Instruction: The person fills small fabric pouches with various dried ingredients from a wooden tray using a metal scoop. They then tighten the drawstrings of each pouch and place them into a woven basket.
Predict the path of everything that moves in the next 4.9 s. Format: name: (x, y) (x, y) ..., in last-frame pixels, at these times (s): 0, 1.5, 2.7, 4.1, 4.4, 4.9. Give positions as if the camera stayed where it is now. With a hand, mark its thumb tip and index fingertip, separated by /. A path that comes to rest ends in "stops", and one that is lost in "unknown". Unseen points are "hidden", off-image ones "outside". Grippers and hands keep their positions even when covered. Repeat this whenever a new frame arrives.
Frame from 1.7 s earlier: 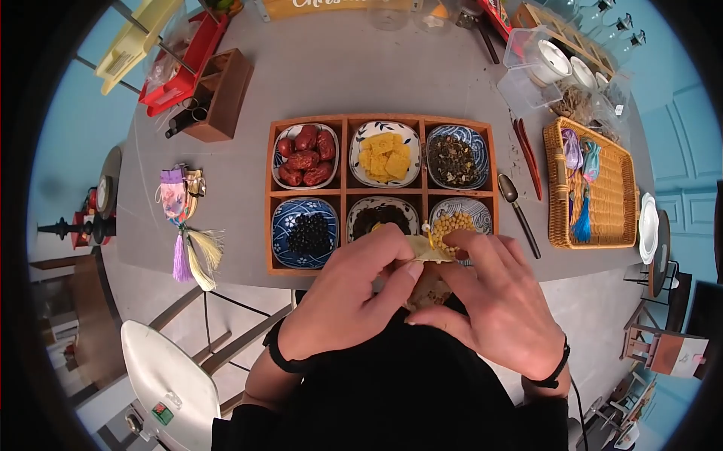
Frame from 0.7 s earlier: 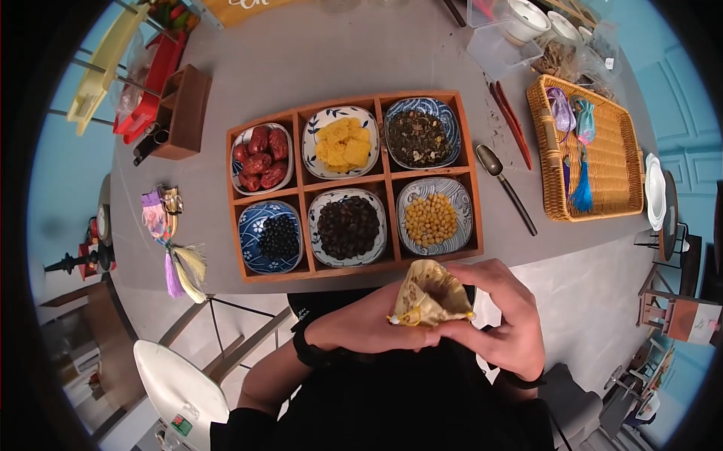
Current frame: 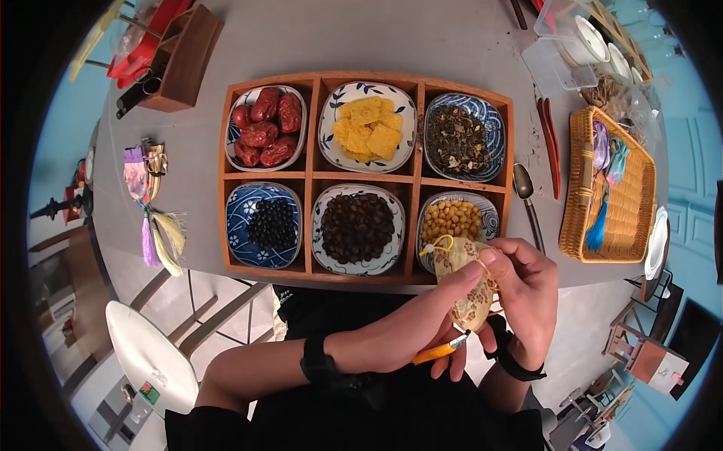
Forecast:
gold floral pouch with yellow tassel: (467, 282) (453, 279) (445, 281) (450, 287) (444, 291) (445, 280)
left hand: (467, 261)/(492, 305) (455, 289)/(434, 296) (452, 287)/(416, 288) (434, 275)/(409, 277) (441, 266)/(407, 274) (440, 279)/(412, 278)
right hand: (485, 251)/(482, 249) (487, 250)/(478, 273) (486, 256)/(473, 265) (488, 246)/(471, 255) (483, 249)/(465, 257) (487, 244)/(470, 254)

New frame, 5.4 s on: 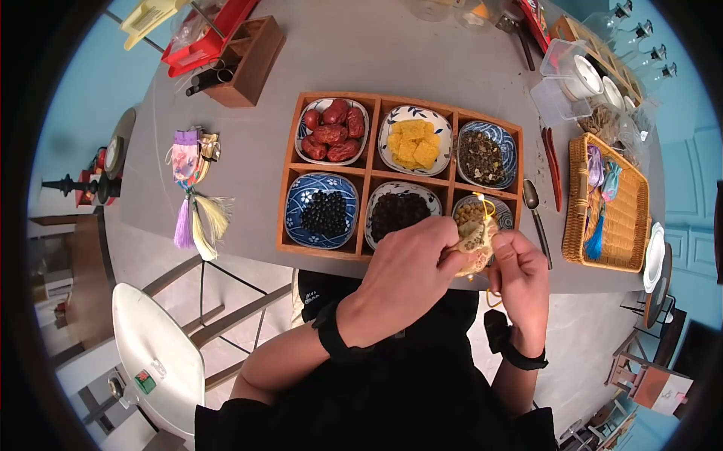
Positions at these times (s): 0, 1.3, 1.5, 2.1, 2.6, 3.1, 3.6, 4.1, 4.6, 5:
gold floral pouch with yellow tassel: (476, 242) (388, 181) (237, 186) (207, 160) (182, 151) (185, 161) stops
light blue pouch with blue tassel: (610, 180) (610, 180) (610, 180) (610, 180) (605, 181) (598, 249) (406, 277) (379, 284) (366, 283) (378, 272)
left hand: (463, 245)/(445, 248) (323, 208)/(328, 188) (173, 206)/(181, 188) (187, 169)/(194, 164) (193, 167)/(207, 172) (410, 303)/(400, 184) (411, 297)/(425, 212) (383, 302)/(378, 233) (367, 296)/(376, 246) (354, 268)/(358, 242)
right hand: (498, 237)/(487, 248) (422, 258)/(426, 211) (520, 221)/(520, 156) (618, 212)/(612, 214) (609, 185)/(613, 179) (582, 275)/(603, 237) (427, 299)/(443, 247) (404, 308)/(395, 271) (403, 298)/(377, 266) (411, 294)/(392, 272)

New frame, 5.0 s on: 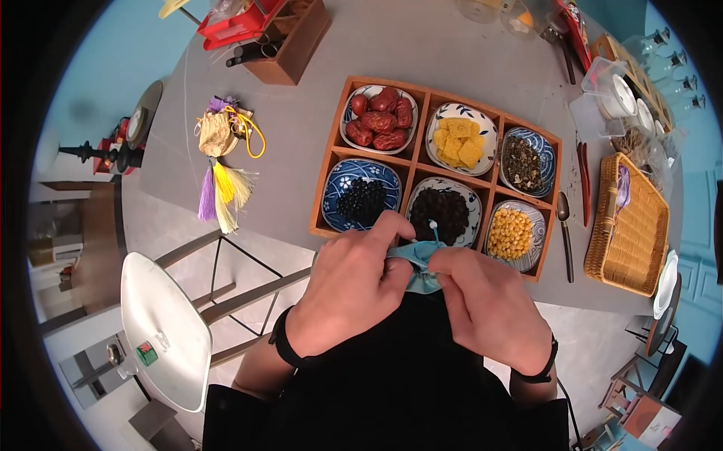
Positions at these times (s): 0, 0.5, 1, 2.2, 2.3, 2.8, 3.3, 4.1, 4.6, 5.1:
light blue pouch with blue tassel: (419, 266) (430, 259) (416, 258) (408, 319) (408, 319) (399, 267) (428, 206) (422, 202) (383, 195) (395, 209)
metal scoop with dark handle: (566, 232) (566, 232) (566, 232) (566, 232) (566, 232) (566, 232) (566, 232) (563, 232) (571, 246) (504, 255)
left hand: (394, 259)/(402, 233) (396, 255)/(427, 226) (390, 230)/(407, 213) (419, 344)/(445, 282) (412, 350)/(438, 295) (383, 286)/(388, 233) (398, 215)/(430, 175) (400, 190)/(437, 168) (367, 212)/(421, 162) (372, 226)/(420, 174)
right hand: (449, 291)/(437, 267) (467, 289)/(454, 263) (456, 306)/(451, 291) (443, 362)/(421, 334) (437, 353)/(401, 329) (539, 291)/(552, 252) (577, 273)/(591, 258) (573, 269)/(581, 264) (580, 282)/(578, 279) (546, 302)/(550, 279)

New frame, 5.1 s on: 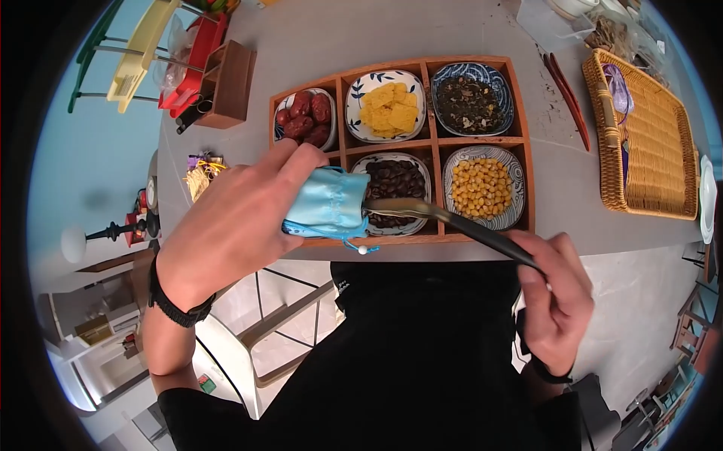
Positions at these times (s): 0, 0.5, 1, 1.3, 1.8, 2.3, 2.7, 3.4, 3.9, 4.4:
light blue pouch with blue tassel: (329, 204) (341, 194) (357, 201) (346, 196) (360, 204) (306, 212) (259, 252) (307, 226) (178, 187) (203, 190)
metal scoop with dark handle: (450, 219) (401, 212) (409, 216) (417, 211) (408, 232) (597, 164) (586, 170) (571, 161) stops
left hand: (292, 230)/(311, 167) (294, 221)/(317, 166) (302, 219)/(323, 167) (295, 220)/(314, 167) (303, 224)/(333, 169) (306, 221)/(290, 166) (298, 224)/(239, 198) (322, 250)/(277, 193) (196, 188)/(162, 195) (197, 193)/(176, 194)
right hand: (526, 266)/(519, 235) (437, 230)/(418, 203) (433, 238)/(418, 209) (470, 244)/(450, 216) (447, 250)/(425, 221) (618, 233)/(612, 209) (586, 210)/(592, 201) (308, 222)/(313, 202) (576, 172)/(574, 162) (574, 205)/(572, 198)

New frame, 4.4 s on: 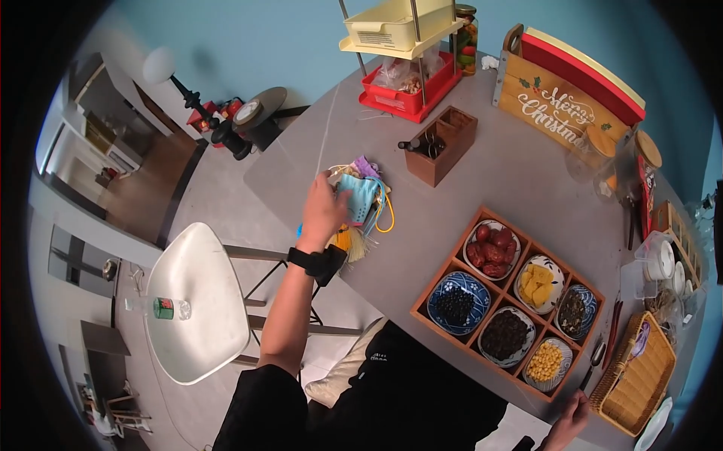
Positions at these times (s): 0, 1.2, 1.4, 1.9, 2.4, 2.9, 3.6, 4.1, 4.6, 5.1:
light blue pouch with blue tassel: (358, 197) (354, 179) (355, 177) (336, 182) stops
lavender pouch with dark purple tassel: (639, 339) (639, 339) (639, 339) (639, 339) (639, 339) (639, 339) (637, 344) (617, 421) (485, 387) (487, 397)
left hand: (351, 194)/(329, 172) (361, 180)/(350, 157) (360, 179)/(349, 157) (332, 174)/(326, 164) (385, 247)/(397, 225) (444, 300)/(445, 264) (439, 296)/(443, 263) (447, 348)/(465, 316) (466, 384)/(481, 376) (466, 392)/(485, 386)
right hand: (576, 394)/(575, 390) (576, 388)/(577, 387) (573, 388)/(574, 386) (578, 390)/(568, 390) (587, 402)/(595, 392) (608, 392)/(618, 395) (635, 348)/(635, 353) (604, 425)/(621, 406) (501, 401)/(517, 384) (491, 401)/(499, 394)

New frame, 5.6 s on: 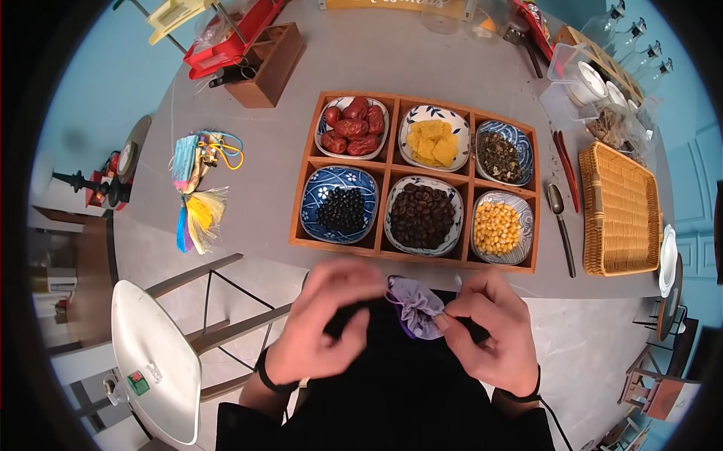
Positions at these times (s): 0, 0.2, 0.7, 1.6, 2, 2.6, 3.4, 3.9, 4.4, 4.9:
lavender pouch with dark purple tassel: (417, 308) (410, 307) (436, 315) (406, 318) (401, 317) (353, 327) (329, 199) (326, 207) (322, 208) (315, 214)
left hand: (366, 318)/(382, 284) (395, 348)/(416, 337) (402, 350)/(419, 338) (375, 352)/(380, 345) (373, 354)/(381, 343) (384, 384)/(369, 278) (278, 201)/(303, 172) (265, 208)/(298, 178) (273, 206)/(295, 175) (268, 213)/(291, 183)
right hand: (444, 316)/(452, 310) (434, 324)/(442, 320) (462, 318)/(474, 321) (440, 358)/(440, 348) (439, 350)/(434, 334) (397, 363)/(364, 343) (505, 313)/(500, 304) (514, 306)/(509, 297) stops

